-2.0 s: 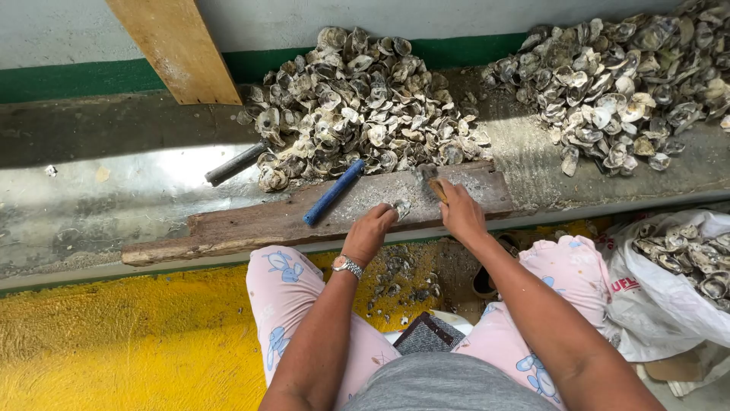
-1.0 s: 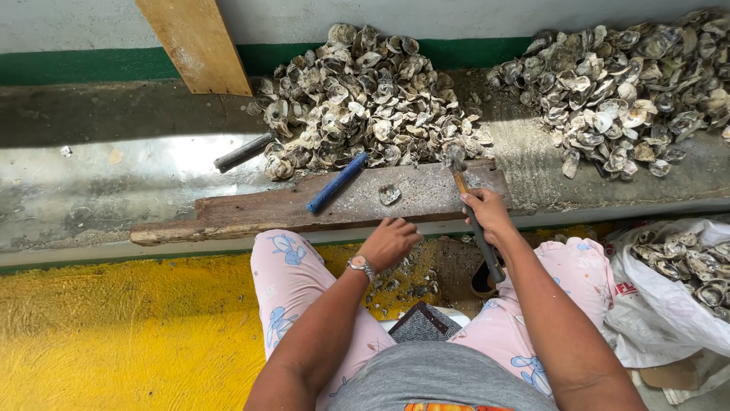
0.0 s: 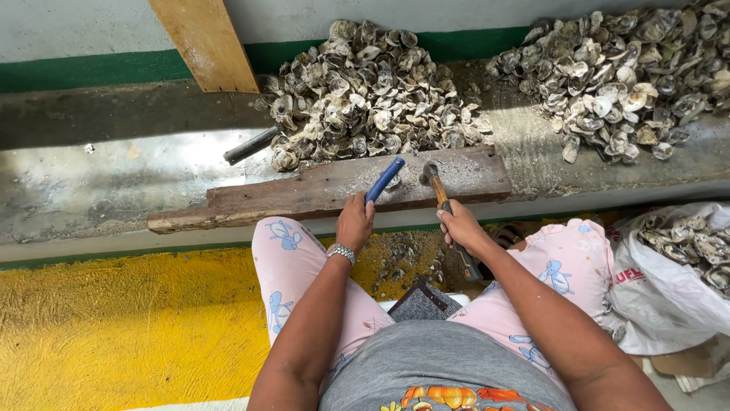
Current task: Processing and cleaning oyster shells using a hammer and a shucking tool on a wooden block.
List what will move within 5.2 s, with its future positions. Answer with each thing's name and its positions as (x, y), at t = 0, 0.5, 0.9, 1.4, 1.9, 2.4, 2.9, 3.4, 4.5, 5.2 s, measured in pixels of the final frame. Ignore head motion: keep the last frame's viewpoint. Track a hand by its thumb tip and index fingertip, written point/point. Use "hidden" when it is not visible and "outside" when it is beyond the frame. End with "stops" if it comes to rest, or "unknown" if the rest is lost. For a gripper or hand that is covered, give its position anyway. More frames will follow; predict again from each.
claw hammer with wooden handle: (448, 210) (454, 188) (437, 191) (456, 174) stops
blue-handled shucking tool: (382, 183) (388, 186) (385, 182) (401, 192) (408, 192) (385, 173) (402, 178) (372, 163) (314, 165) (312, 166)
small gray oyster shell: (394, 183) (394, 183) (394, 183) (420, 191) (423, 181) (440, 172) (492, 163) hidden hidden hidden
left hand: (368, 201)/(364, 193) (372, 204)/(366, 194) (371, 204)/(364, 195) (385, 207)/(380, 198) (391, 207)/(386, 196) (375, 194)/(372, 185) (384, 198)/(381, 188) (365, 184)/(362, 181) (335, 179)/(334, 182) (335, 179)/(333, 181)
right hand: (439, 212)/(438, 211) (447, 191)/(443, 196) (432, 193)/(433, 200) (446, 169)/(448, 171) (438, 181)/(435, 174) (450, 173)/(449, 169) (503, 166)/(506, 158) (587, 169)/(585, 166) (354, 127)/(342, 108) (403, 118)/(413, 109)

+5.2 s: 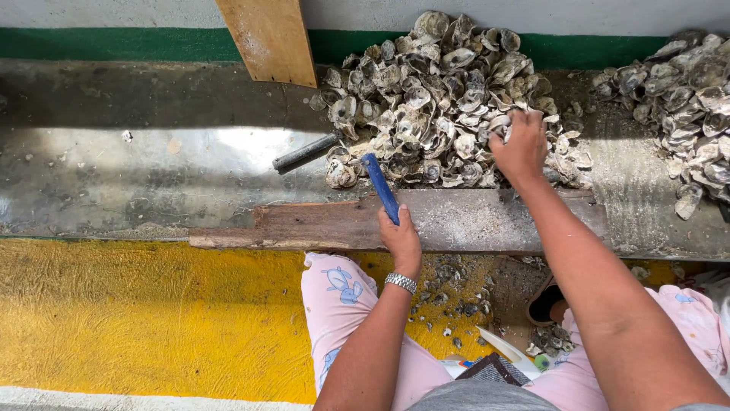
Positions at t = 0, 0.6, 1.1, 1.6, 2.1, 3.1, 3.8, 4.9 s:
claw hammer with wooden handle: (551, 179) (551, 179) (551, 179) (551, 179) (551, 179) (542, 237) (516, 237) (504, 238)
blue-handled shucking tool: (382, 190) (382, 191) (395, 186) (417, 186) (423, 197) (417, 209) stops
rough pale oyster shell: hidden (447, 130) (479, 142) (492, 207) (486, 221) (472, 222) (473, 217) (465, 223)
left hand: (404, 206)/(400, 206) (404, 206)/(399, 206) (411, 206)/(405, 207) (417, 213)/(405, 202) (438, 217)/(427, 202) (463, 226)/(460, 221) (457, 225)/(455, 221) (457, 226)/(453, 223)
right hand: (494, 139)/(508, 130) (455, 137)/(457, 126) (496, 143)/(491, 134) (513, 220)/(514, 211) (506, 224)/(505, 220) (543, 218)/(538, 214) (506, 238)/(509, 226) (499, 241)/(505, 230)

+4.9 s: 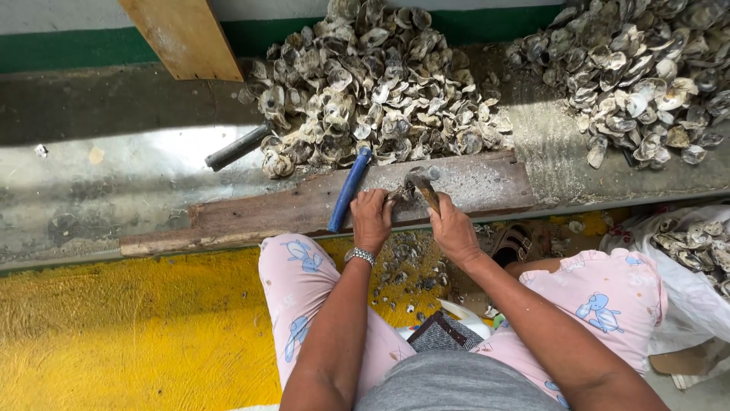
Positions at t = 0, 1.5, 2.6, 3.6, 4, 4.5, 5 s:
claw hammer with wooden handle: (435, 203) (438, 205) (432, 201) (437, 209) (461, 183) stops
rough pale oyster shell: (399, 195) (407, 199) (401, 196) (395, 195) (401, 196) (415, 195) (400, 190)
left hand: (392, 199)/(388, 197) (393, 208)/(396, 207) (391, 195)/(383, 182) (391, 197)/(382, 189) (390, 194)/(393, 184) (406, 192)/(411, 189) (398, 186)/(402, 185)
right hand: (431, 207)/(436, 196) (440, 207)/(445, 201) (428, 209)/(431, 201) (431, 209)/(433, 218) (456, 185)/(455, 191) (425, 192)/(419, 191) (437, 183)/(433, 186)

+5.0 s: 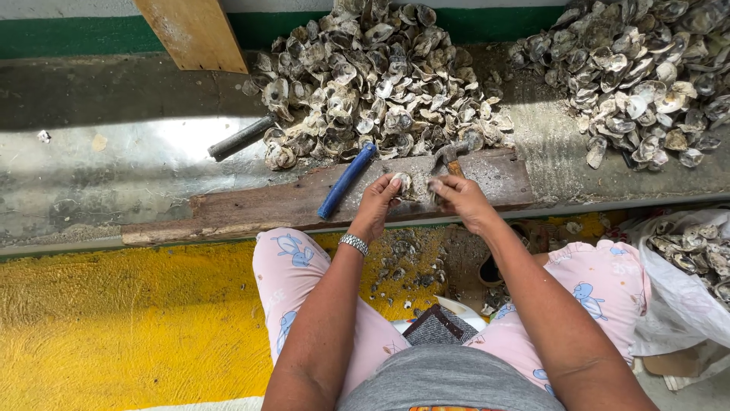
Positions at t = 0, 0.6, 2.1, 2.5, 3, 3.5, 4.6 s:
claw hammer with wooden handle: (456, 172) (463, 178) (429, 217) (485, 265) (510, 230) (489, 207) (504, 225)
rough pale oyster shell: (403, 186) (394, 195) (384, 175) (390, 182) (391, 183) (395, 190) (395, 190)
left hand: (400, 181)/(404, 182) (386, 199)/(394, 197) (378, 176)/(382, 170) (386, 184)/(380, 170) (408, 191)/(406, 178) (427, 190)/(428, 181) (379, 181)/(367, 167)
right hand: (439, 180)/(435, 182) (460, 190)/(470, 187) (417, 186)/(412, 196) (457, 244)/(457, 251) (487, 212)/(493, 199) (468, 216)/(475, 190) (472, 212)/(486, 187)

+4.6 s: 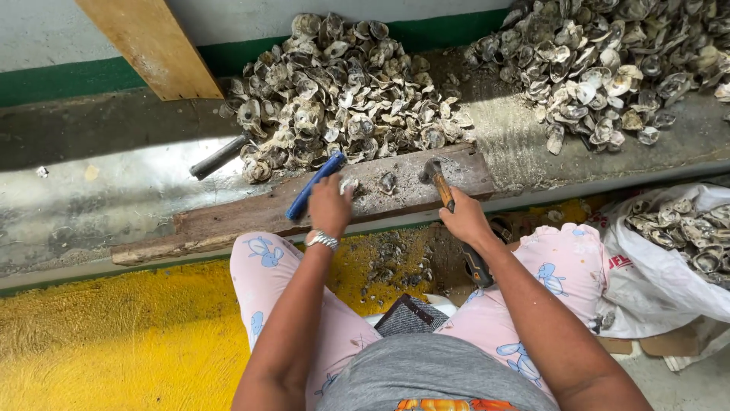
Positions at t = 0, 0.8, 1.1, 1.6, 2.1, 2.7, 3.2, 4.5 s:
claw hammer with wooden handle: (455, 215) (451, 223) (441, 215) (412, 189) (453, 192) (462, 196) (462, 196) (393, 179)
blue-handled shucking tool: (314, 186) (364, 187) (366, 189) (369, 188) (379, 190) (362, 183) (311, 190) (343, 199)
small dark oyster shell: (388, 182) (388, 182) (388, 182) (388, 182) (388, 182) (434, 179) hidden hidden
left hand: (351, 189)/(339, 178) (351, 210)/(349, 206) (352, 211)/(344, 199) (354, 212)/(347, 195) (363, 218)/(355, 202) (359, 216)/(347, 199) (317, 215)/(307, 208) (332, 222)/(323, 208)
right hand: (443, 210)/(454, 185) (441, 205)/(447, 189) (437, 200)/(445, 176) (415, 188)/(412, 157) (444, 178)/(455, 163) (434, 187)/(435, 174) (654, 161)/(647, 166) (400, 185)/(411, 144)

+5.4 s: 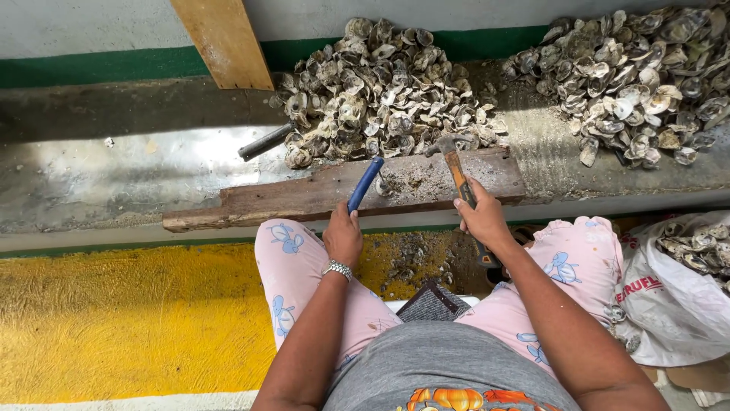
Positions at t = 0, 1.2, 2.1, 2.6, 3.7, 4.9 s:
claw hammer with wooden handle: (467, 196) (464, 177) (445, 157) stops
blue-handled shucking tool: (364, 186) (352, 183) (334, 163) (339, 166) (291, 210) (314, 189)
left hand: (354, 211)/(346, 204) (347, 210)/(340, 207) (337, 188)/(340, 188) (345, 194)/(342, 189) (314, 205)/(313, 201) (336, 206)/(322, 210)
right hand: (457, 202)/(465, 176) (462, 183)/(472, 163) (439, 174)/(433, 160) (495, 198)/(508, 180) (510, 171)/(522, 181) (518, 175)/(519, 178)

